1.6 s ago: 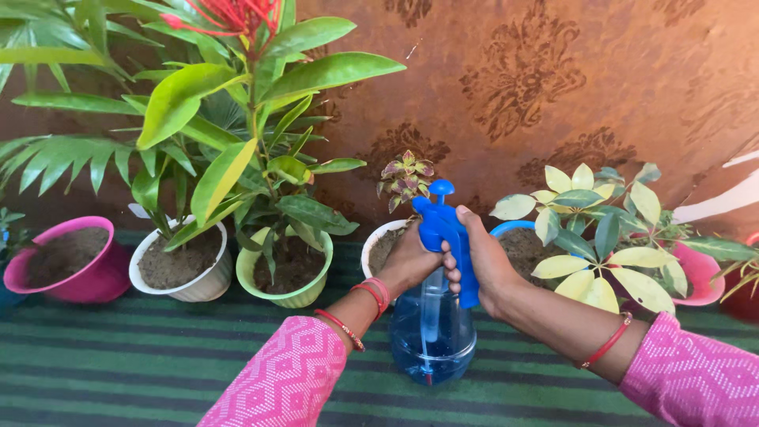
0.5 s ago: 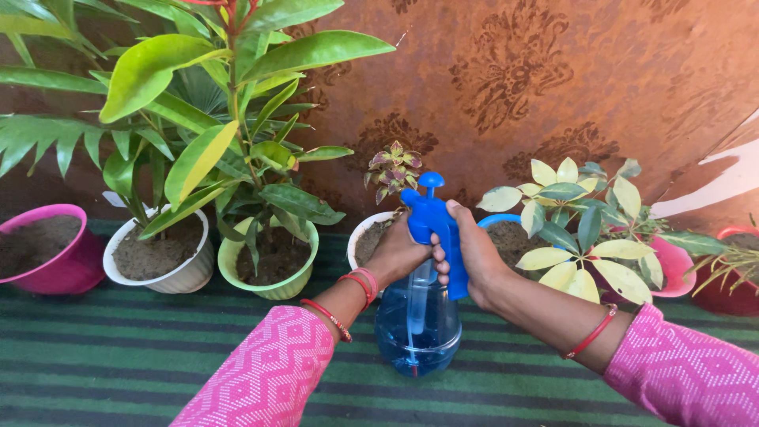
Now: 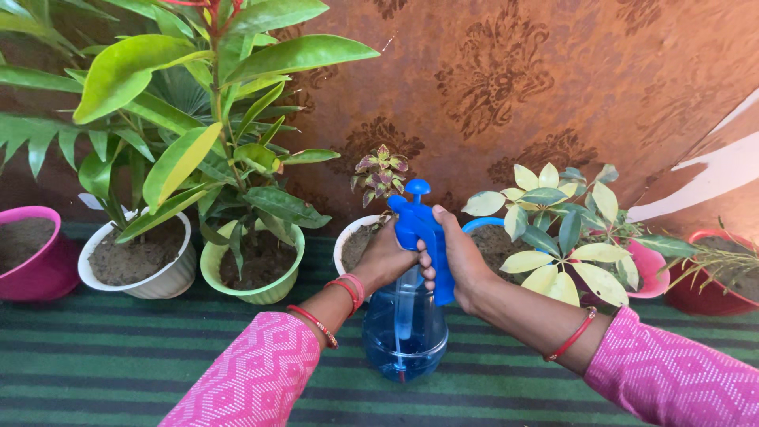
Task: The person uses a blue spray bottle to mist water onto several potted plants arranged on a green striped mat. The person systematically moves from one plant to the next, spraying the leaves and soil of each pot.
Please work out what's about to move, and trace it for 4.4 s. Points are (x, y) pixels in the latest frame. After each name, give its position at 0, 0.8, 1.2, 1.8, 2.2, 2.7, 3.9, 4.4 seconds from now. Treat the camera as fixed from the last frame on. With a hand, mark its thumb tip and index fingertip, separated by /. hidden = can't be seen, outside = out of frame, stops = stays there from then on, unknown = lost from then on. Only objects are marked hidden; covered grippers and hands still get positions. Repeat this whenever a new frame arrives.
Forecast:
right hand: (438, 208)/(423, 247) (442, 204)/(429, 238) (441, 201)/(427, 238) (439, 210)/(427, 240) (441, 204)/(427, 243) (438, 211)/(424, 244) (444, 192)/(428, 232) (441, 199)/(426, 231)

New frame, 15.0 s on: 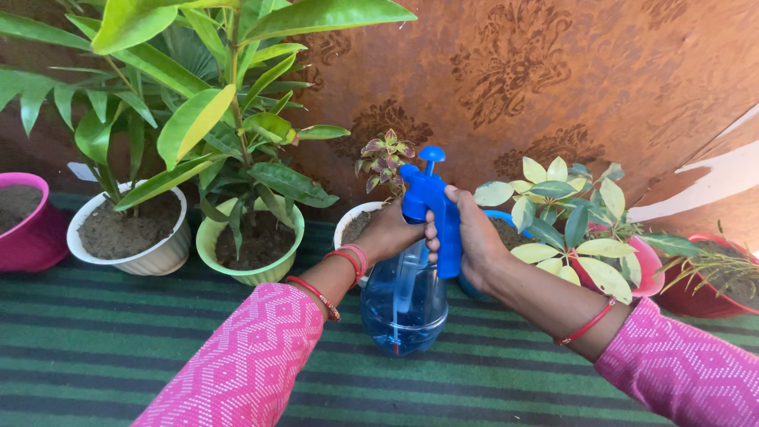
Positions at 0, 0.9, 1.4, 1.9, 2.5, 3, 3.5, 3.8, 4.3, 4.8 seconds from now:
left hand: (433, 225)/(428, 222) (434, 229)/(430, 224) (434, 228)/(430, 224) (436, 228)/(432, 223) (437, 228)/(431, 222) (435, 223)/(428, 221) (422, 227)/(417, 218) (428, 230)/(418, 222) (423, 230)/(414, 220) (420, 230)/(412, 223)
right hand: (450, 188)/(431, 218) (457, 179)/(433, 220) (454, 185)/(433, 219) (457, 182)/(436, 221) (457, 184)/(435, 220) (451, 176)/(432, 217) (444, 182)/(416, 218) (458, 167)/(420, 220) (428, 188)/(414, 220) (430, 183)/(414, 222)

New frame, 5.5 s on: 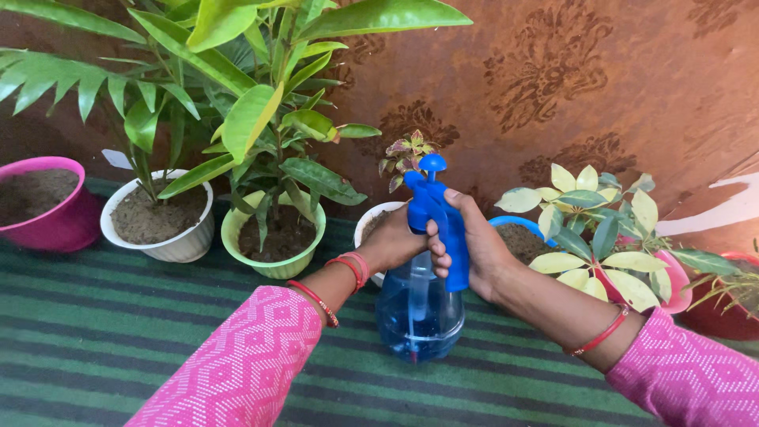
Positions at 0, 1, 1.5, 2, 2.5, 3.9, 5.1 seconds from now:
left hand: (437, 239)/(433, 227) (435, 238)/(433, 229) (438, 237)/(434, 235) (439, 241)/(437, 238) (440, 242)/(436, 239) (447, 244)/(445, 244) (452, 232)/(449, 229)
right hand: (452, 192)/(434, 232) (455, 192)/(436, 233) (457, 190)/(437, 233) (457, 192)/(438, 235) (458, 199)/(439, 234) (468, 196)/(446, 240) (473, 190)/(453, 225)

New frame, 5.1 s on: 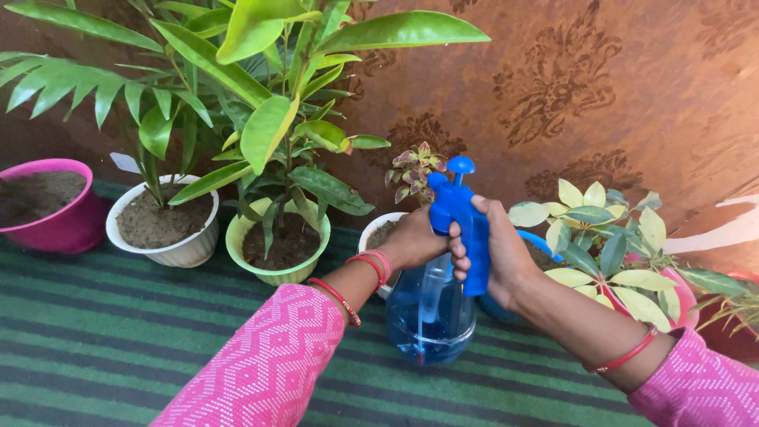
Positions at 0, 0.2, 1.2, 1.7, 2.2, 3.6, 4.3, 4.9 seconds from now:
right hand: (478, 198)/(457, 232) (483, 181)/(457, 227) (482, 190)/(458, 236) (475, 199)/(453, 235) (476, 195)/(453, 236) (477, 196)/(454, 230) (486, 190)/(463, 226) (480, 197)/(460, 234)

